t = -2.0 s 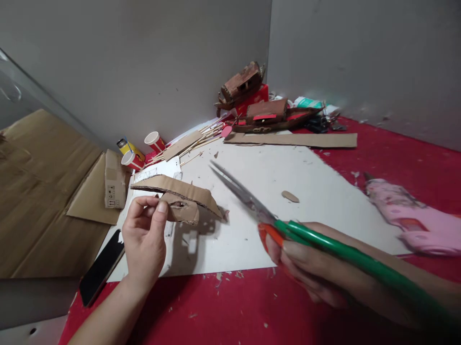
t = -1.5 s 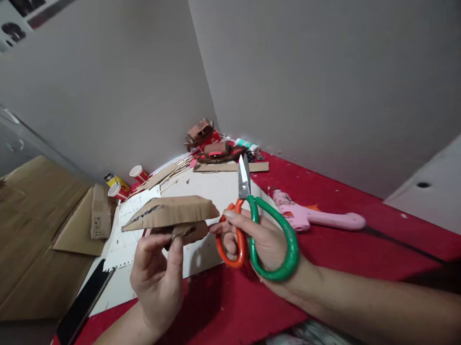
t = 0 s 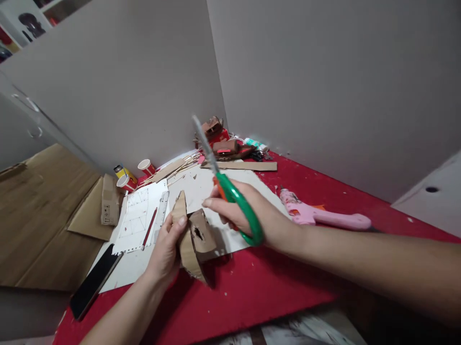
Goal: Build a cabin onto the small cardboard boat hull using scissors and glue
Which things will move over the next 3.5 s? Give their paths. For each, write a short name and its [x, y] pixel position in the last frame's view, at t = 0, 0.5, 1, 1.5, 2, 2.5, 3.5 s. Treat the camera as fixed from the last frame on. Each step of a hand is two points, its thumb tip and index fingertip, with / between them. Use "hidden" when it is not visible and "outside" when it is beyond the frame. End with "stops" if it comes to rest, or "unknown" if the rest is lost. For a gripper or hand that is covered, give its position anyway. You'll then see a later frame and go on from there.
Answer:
scissors with green and orange handles: [219, 178] [221, 206] [223, 235] [221, 226] [215, 235] [217, 230] [217, 238]
small cardboard boat with arched cabin: [192, 240] [157, 200] [149, 195] [147, 195] [145, 196] [149, 197] [151, 200]
left hand: [188, 216]/[188, 206] [148, 192]/[143, 180] [142, 191]/[126, 178] [146, 194]/[129, 180] [137, 193]/[124, 180] [141, 192]/[127, 178] [138, 198]/[133, 180]

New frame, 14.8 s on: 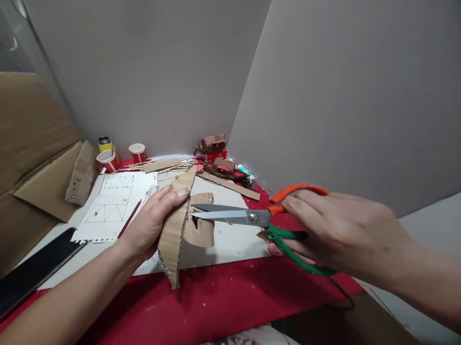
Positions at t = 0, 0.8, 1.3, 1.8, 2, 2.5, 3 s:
scissors with green and orange handles: [267, 219] [286, 226] [290, 229] [283, 218] [279, 215] [279, 218] hidden
small cardboard boat with arched cabin: [184, 225] [187, 238] [189, 243] [185, 223] [184, 224] [185, 228] [185, 229]
left hand: [187, 188]/[195, 186] [200, 199]/[209, 200] [201, 201]/[212, 204] [184, 186]/[192, 184] [180, 186]/[189, 185] [183, 188]/[186, 184] [187, 189]/[195, 185]
right hand: [272, 226]/[287, 215] [300, 229]/[304, 217] [302, 233]/[307, 221] [308, 225]/[312, 213] [308, 218]/[311, 212] [315, 216]/[312, 218] unknown

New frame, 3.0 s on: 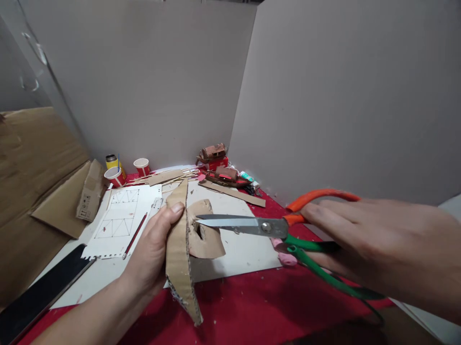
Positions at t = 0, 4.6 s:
small cardboard boat with arched cabin: [187, 241] [208, 294]
left hand: [187, 202]/[196, 197] [221, 261]/[239, 282]

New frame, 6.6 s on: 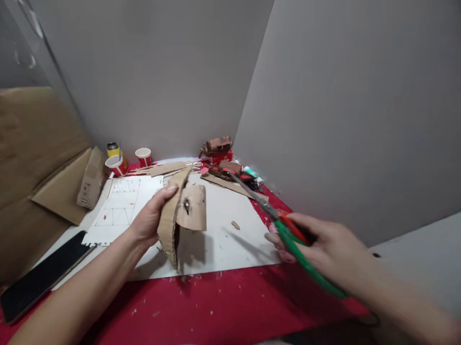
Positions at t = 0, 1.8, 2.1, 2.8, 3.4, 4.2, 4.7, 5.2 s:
scissors with green and orange handles: [277, 217] [248, 197] stops
small cardboard boat with arched cabin: [180, 213] [188, 207] [191, 211] [199, 221] [199, 222] [198, 224] [188, 210] [192, 210]
left hand: [177, 187]/[183, 192] [180, 199]/[173, 187] [183, 195]/[185, 193] [192, 208]/[184, 190] [191, 211]/[185, 194] [187, 208]/[185, 196] [178, 188]/[186, 188] [181, 196]/[176, 183]
right hand: [266, 227]/[275, 231] [198, 258]/[190, 209] [224, 235]/[222, 200] [220, 217]/[218, 193] [218, 220]/[217, 197] [222, 219]/[218, 197] [227, 202]/[226, 208] [227, 223]/[219, 218]

